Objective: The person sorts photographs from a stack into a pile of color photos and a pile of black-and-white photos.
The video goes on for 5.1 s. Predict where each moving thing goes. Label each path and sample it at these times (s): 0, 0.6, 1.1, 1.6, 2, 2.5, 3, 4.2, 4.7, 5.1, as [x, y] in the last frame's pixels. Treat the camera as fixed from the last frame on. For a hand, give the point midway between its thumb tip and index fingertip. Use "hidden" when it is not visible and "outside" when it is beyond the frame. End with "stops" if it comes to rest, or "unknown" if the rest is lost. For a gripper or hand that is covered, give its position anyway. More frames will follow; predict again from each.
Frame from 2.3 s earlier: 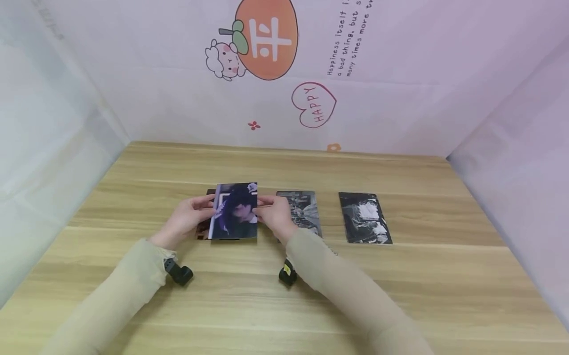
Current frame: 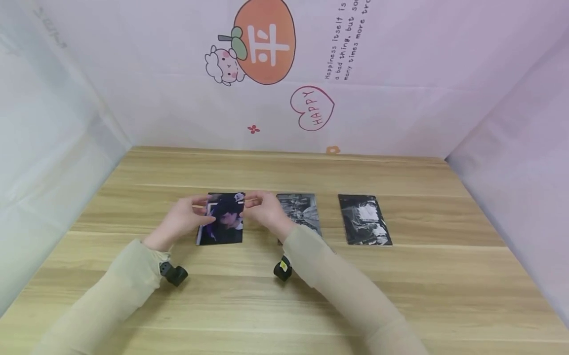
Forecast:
black-and-white group scene photo: [299, 218] [299, 218] [299, 218] [299, 218] [299, 218] [299, 218] [299, 218] [311, 214] [327, 216] [343, 217]
left hand: [218, 207] [249, 209] [270, 204] [284, 210] [287, 210] [288, 211] [288, 211] [297, 209] [312, 211] [329, 213]
right hand: [248, 206] [279, 211] [308, 205] [321, 207] [322, 209] [322, 209] [321, 209] [335, 205] [349, 208] [366, 209]

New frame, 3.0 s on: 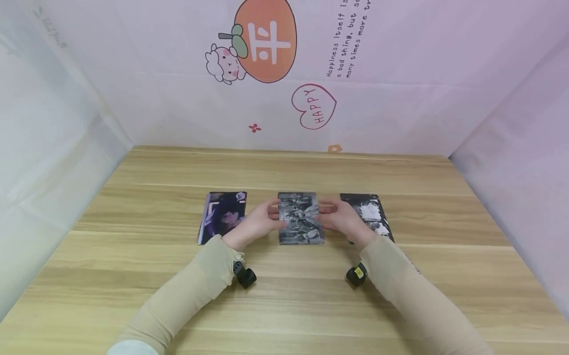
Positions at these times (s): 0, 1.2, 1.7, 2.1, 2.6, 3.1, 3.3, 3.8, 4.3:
black-and-white group scene photo: [300, 218] [312, 213] [328, 215] [345, 216] [364, 219] stops
left hand: [290, 210] [298, 209] [314, 210] [331, 212] [349, 214] [351, 216] stops
right hand: [323, 208] [337, 204] [351, 207] [368, 208] [386, 211] stops

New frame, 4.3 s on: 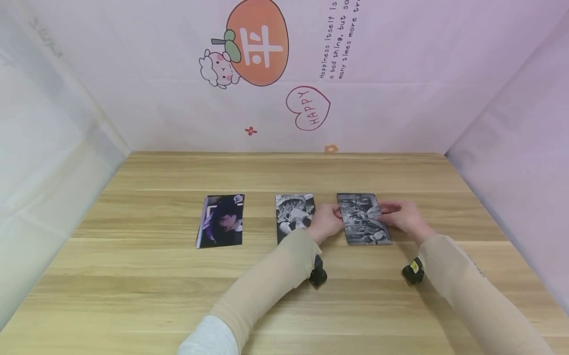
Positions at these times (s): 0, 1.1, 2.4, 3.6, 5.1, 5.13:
black-and-white portrait photo of a woman: [297, 219] [297, 219] [297, 219] [296, 217] [337, 217] [338, 216]
left hand: [348, 218] [336, 207] [283, 211] [282, 208] [321, 212] [322, 212]
right hand: [384, 211] [362, 205] [325, 212] [322, 209] [361, 208] [362, 208]

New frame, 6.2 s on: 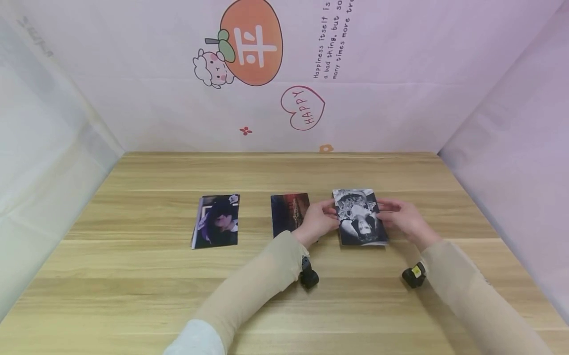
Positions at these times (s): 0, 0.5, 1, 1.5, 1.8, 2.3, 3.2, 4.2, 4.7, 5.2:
left hand: [343, 212] [345, 212] [345, 214] [345, 212] [344, 210] [335, 206] [295, 207] [276, 211] stops
right hand: [381, 208] [379, 210] [379, 211] [380, 208] [380, 205] [363, 205] [328, 210] [317, 211] stops

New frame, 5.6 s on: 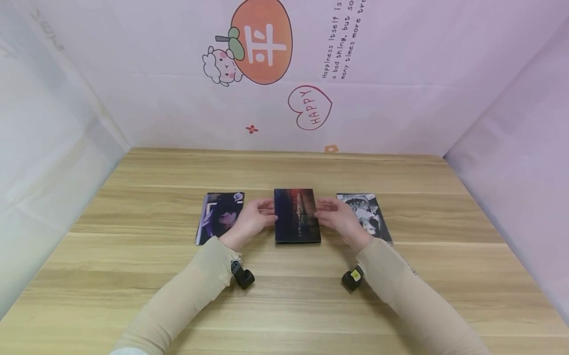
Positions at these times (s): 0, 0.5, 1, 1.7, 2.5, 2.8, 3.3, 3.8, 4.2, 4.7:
dark red and blue night scene photo: [296, 215] [278, 216] [254, 213] [226, 217] stops
left hand: [281, 209] [266, 210] [240, 206] [212, 211] [209, 214] [209, 214] [208, 213] [220, 209] [234, 210] [257, 212]
right hand: [323, 207] [306, 210] [280, 206] [253, 209] [246, 210] [245, 210] [247, 210] [255, 206] [267, 206] [294, 207]

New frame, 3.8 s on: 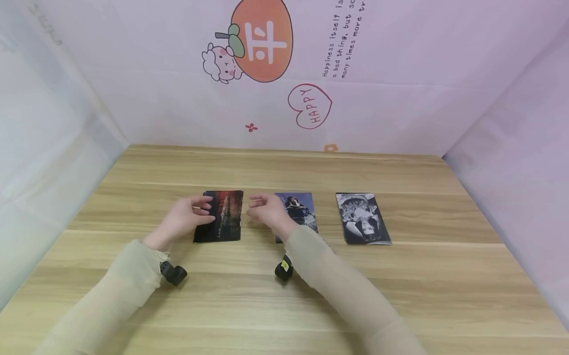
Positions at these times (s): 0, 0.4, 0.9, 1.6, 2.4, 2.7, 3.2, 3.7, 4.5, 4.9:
blue color photo of a figure in a black dress: [296, 217] [296, 217] [296, 217] [296, 217] [296, 217] [297, 217] [295, 216] [289, 213] [255, 212] [234, 214]
left hand: [218, 207] [233, 209] [255, 210] [280, 209] [286, 210] [285, 210] [284, 209] [278, 210] [242, 209] [221, 211]
right hand: [254, 204] [266, 205] [293, 206] [320, 203] [323, 206] [319, 207] [319, 206] [312, 205] [280, 208] [259, 208]

